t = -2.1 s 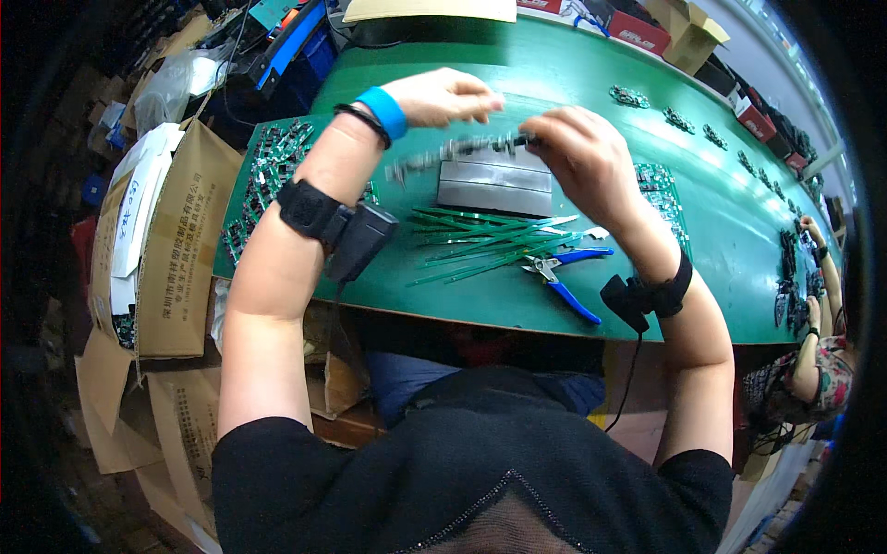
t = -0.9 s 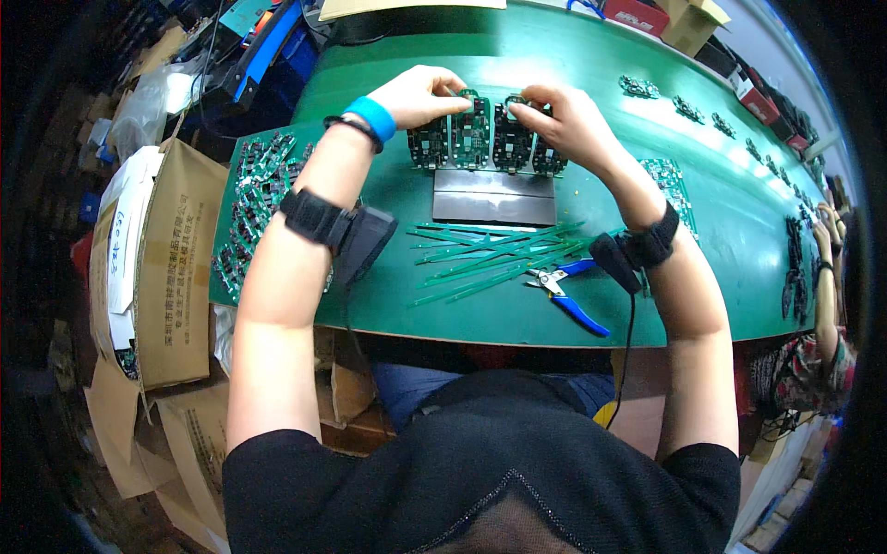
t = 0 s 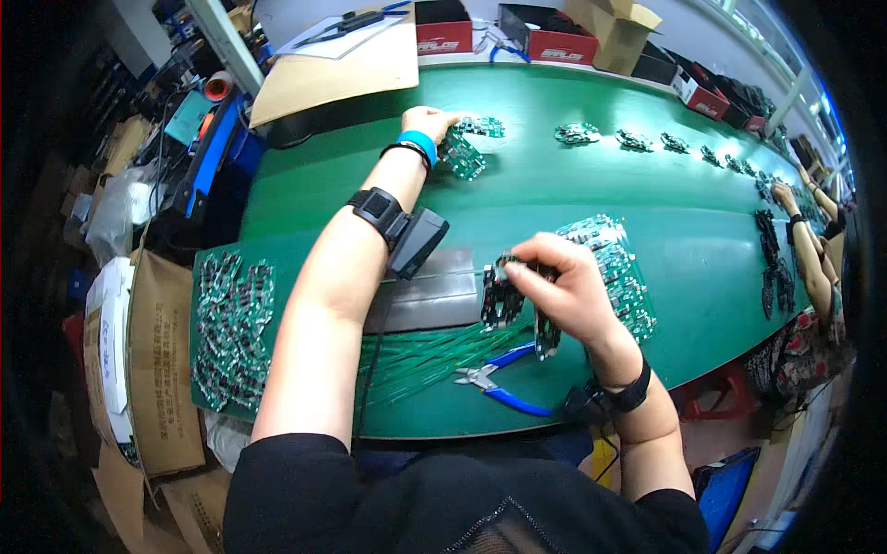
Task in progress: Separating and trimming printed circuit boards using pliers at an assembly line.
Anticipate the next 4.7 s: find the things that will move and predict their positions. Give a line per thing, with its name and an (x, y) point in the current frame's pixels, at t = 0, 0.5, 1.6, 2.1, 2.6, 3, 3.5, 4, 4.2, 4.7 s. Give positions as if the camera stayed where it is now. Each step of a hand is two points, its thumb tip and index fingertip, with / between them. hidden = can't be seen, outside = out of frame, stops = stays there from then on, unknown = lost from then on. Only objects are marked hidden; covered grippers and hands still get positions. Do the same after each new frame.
small green circuit board: (481, 126) (520, 135) stops
small green circuit board: (462, 157) (477, 151) (441, 133) stops
small green circuit board: (499, 294) (524, 285) (361, 129) (363, 153) stops
small green circuit board: (546, 330) (569, 318) (523, 292) (507, 281) (300, 144) (287, 168) (296, 188) stops
green four-board circuit panel: (613, 274) (613, 274) (613, 274) (613, 274) (613, 274) (613, 274) (585, 268) (601, 266) (646, 245) (333, 358)
thin green circuit board edge strip: (443, 277) (443, 277) (443, 277) (443, 277) (443, 277) (443, 277) (443, 277) (443, 277) (443, 277) (427, 261)
left hand: (464, 117)/(453, 118) (466, 104)/(457, 106) (352, 123)/(347, 119) (483, 211)/(490, 185) (292, 142)/(286, 138) (277, 161)/(274, 166) (389, 302)/(405, 293) (431, 347)/(446, 338) (444, 343)/(457, 312) (293, 341)/(309, 321)
right hand: (512, 269)/(515, 258) (519, 293)/(518, 283) (533, 263)/(532, 224) (527, 266)/(532, 226) (496, 293)/(501, 239) (500, 292)/(495, 266) (578, 332)/(612, 259) (622, 303)/(630, 268) (678, 284)/(673, 255) (495, 251)/(485, 242)

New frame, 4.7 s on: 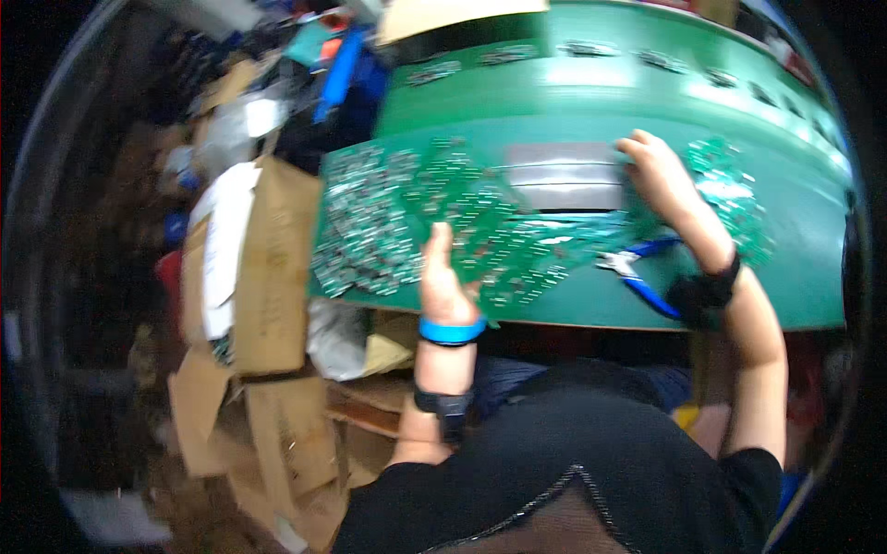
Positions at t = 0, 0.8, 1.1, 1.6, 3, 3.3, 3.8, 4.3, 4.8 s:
green four-board circuit panel: (485, 229) (523, 250) (525, 262) (552, 280) (525, 277) (531, 275) (549, 265) stops
blue-handled cutting pliers: (633, 267) (646, 283) (660, 307) (619, 237) (638, 246) (620, 252) (608, 259) (601, 260) (599, 259)
left hand: (437, 219)/(452, 205) (464, 230)/(508, 207) (478, 236)/(520, 215) (513, 255)/(535, 226) (468, 242)/(533, 225) (471, 240)/(536, 220) (488, 233)/(540, 219) (502, 233)/(542, 211) (498, 233)/(539, 213)
right hand: (632, 160)/(622, 150) (674, 320)/(678, 255) (684, 312)/(673, 267) (638, 267)/(635, 202) (651, 270)/(651, 222) (638, 280)/(637, 232) (634, 287)/(627, 226) (627, 289)/(618, 229) (627, 291)/(616, 234)

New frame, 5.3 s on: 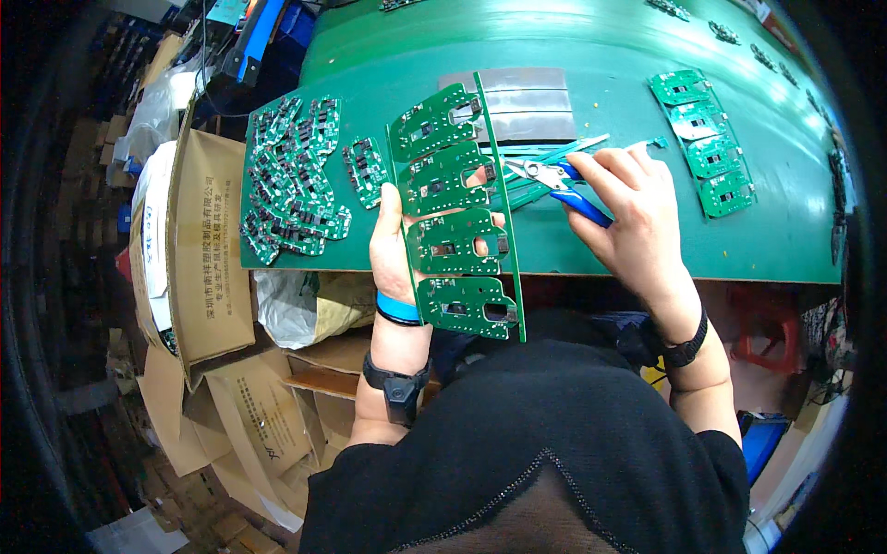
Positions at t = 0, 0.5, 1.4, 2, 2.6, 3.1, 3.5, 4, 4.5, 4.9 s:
green four-board circuit panel: (452, 212) (451, 186) (456, 181) (443, 203) (437, 171) (433, 161) (434, 160) (440, 165) (434, 168) (450, 209)
blue-handled cutting pliers: (561, 181) (553, 208) (527, 215) (566, 177) (566, 207) (527, 237) (526, 233) (525, 235) (542, 206) (570, 172)
left hand: (382, 181)/(450, 148) (377, 160)/(440, 130) (387, 150)/(440, 120) (372, 168)/(440, 140) (359, 148)/(426, 111) (357, 134)/(425, 107) (354, 133)/(423, 106) (362, 132)/(429, 108) (360, 138)/(422, 113) (380, 173)/(453, 141)
right hand: (580, 212)/(577, 162) (591, 234)/(576, 168) (562, 246)/(545, 182) (585, 209)/(583, 158) (594, 232)/(583, 167) (569, 264)/(539, 200) (568, 260)/(537, 199) (573, 244)/(534, 198) (585, 228)/(560, 170) (594, 201)/(582, 144)

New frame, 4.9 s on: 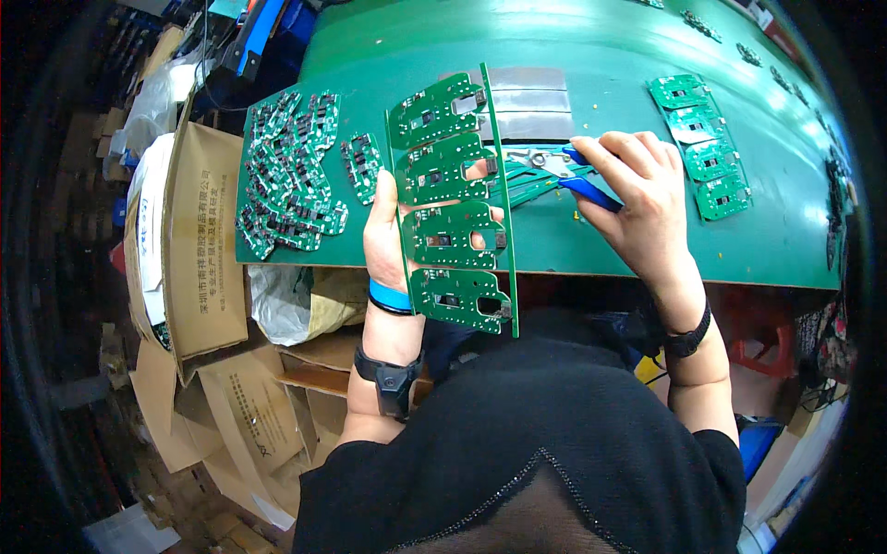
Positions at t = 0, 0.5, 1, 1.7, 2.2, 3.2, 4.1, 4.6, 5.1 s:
green four-board circuit panel: (448, 204) (460, 205) (506, 230) (500, 63) (509, 61) (505, 53) (480, 61) (493, 67) hidden
blue-handled cutting pliers: (568, 169) (619, 223) (631, 210) stops
small green circuit board: hidden hidden hidden hidden hidden hidden hidden (465, 61) (453, 13)
small green circuit board: hidden hidden hidden hidden hidden hidden hidden (424, 76) (418, 36)
thin green circuit board edge strip: hidden hidden (570, 243) hidden hidden (522, 102) hidden hidden hidden
left hand: (378, 166)/(452, 135) (396, 160)/(473, 138) (428, 162)/(525, 158) (489, 53)/(499, 28) (504, 50)/(516, 25) (533, 30)/(518, 27) (468, 27)/(480, 44) (477, 59)/(479, 50) outside/(425, 2)
right hand: (592, 199)/(582, 142) (637, 246)/(636, 188) (579, 205)/(581, 198) (564, 169)/(565, 168) (552, 159)/(555, 156) (595, 94)/(600, 93) (538, 64)/(536, 49) (530, 64)/(525, 36) (526, 30)/(530, 32)

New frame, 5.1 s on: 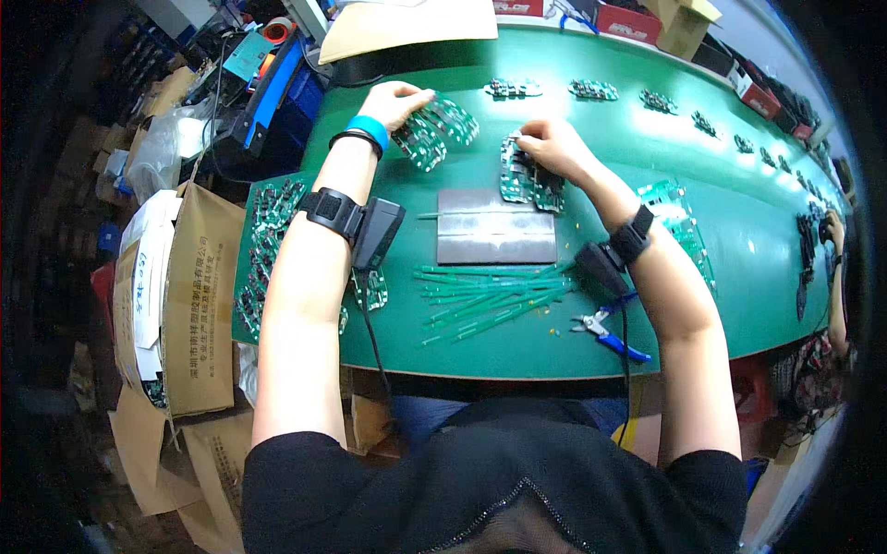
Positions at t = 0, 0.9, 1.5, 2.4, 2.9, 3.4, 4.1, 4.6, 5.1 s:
green four-board circuit panel: (676, 229) (676, 229) (676, 229) (676, 229) (676, 229) (658, 219) (673, 222) (452, 287) (454, 318)
blue-handled cutting pliers: (607, 328) (607, 328) (607, 328) (607, 328) (607, 328) (607, 328) (607, 328) (607, 328) (627, 300)
small green circuit board: (453, 120) (443, 98) stops
small green circuit board: (419, 141) (375, 101) (369, 113) stops
small green circuit board: (516, 170) (574, 253) (575, 236) (379, 220) (312, 225) stops
small green circuit board: (547, 187) (613, 282) (615, 271) (349, 190) (289, 210) (278, 210) hidden hidden hidden
thin green circuit board edge strip: (485, 213) (485, 213) (489, 213) (501, 248) (501, 248) (501, 248) (501, 248) hidden hidden
left hand: (434, 97)/(426, 100) (347, 80)/(345, 90) (473, 213)/(469, 206) (386, 211)/(363, 170) (287, 198)/(284, 186) (279, 203)/(277, 201) (427, 257)/(437, 254) (417, 265)/(436, 236) (407, 287)/(466, 272)
right hand: (519, 142)/(522, 141) (584, 223)/(574, 211) (587, 208)/(575, 195) (562, 224)/(553, 192) (649, 230)/(644, 210) (656, 263)/(675, 212) (665, 275)/(698, 210) (614, 348)/(640, 266) (628, 328)/(627, 282)

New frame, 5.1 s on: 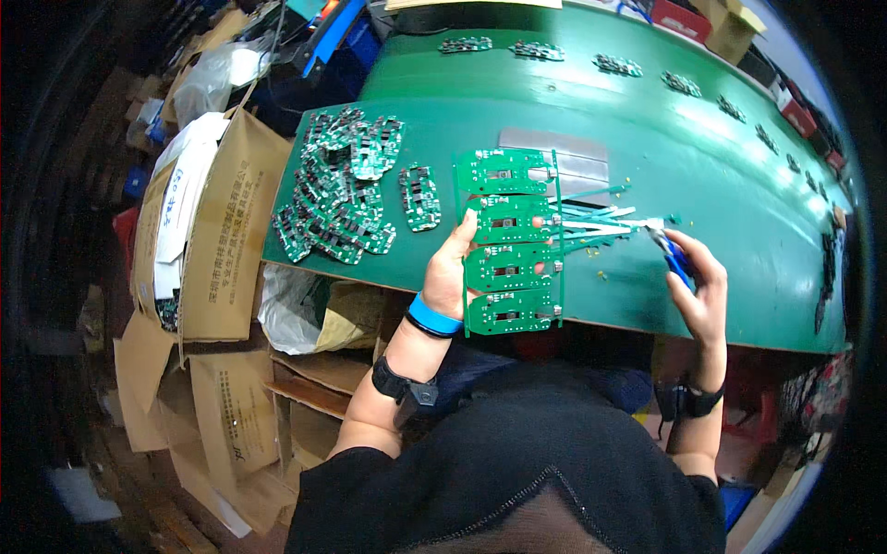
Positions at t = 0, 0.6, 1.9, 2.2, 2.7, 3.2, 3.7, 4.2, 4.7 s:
green four-board circuit panel: (510, 241) (518, 252) (484, 246) (488, 235) (505, 229) (507, 229) (507, 225) (494, 226) (476, 239)
blue-handled cutting pliers: (669, 249) (572, 205) (578, 220) (601, 214) (556, 228) (554, 227) (553, 223) (571, 213) (568, 220)
left hand: (465, 207)/(523, 203) (483, 219)/(515, 197) (420, 207)/(492, 191) (420, 199)/(494, 183) (457, 204)/(497, 186) (453, 200)/(505, 187) (451, 196)/(507, 185) (435, 197)/(494, 186) (410, 202)/(484, 182)
right hand: (669, 278)/(669, 234) (596, 237)/(592, 177) (599, 249)/(598, 204) (612, 246)/(618, 192) (579, 260)/(576, 201) (580, 259)/(576, 199) (580, 257)/(574, 198) (590, 246)/(593, 194) (584, 246)/(586, 199)

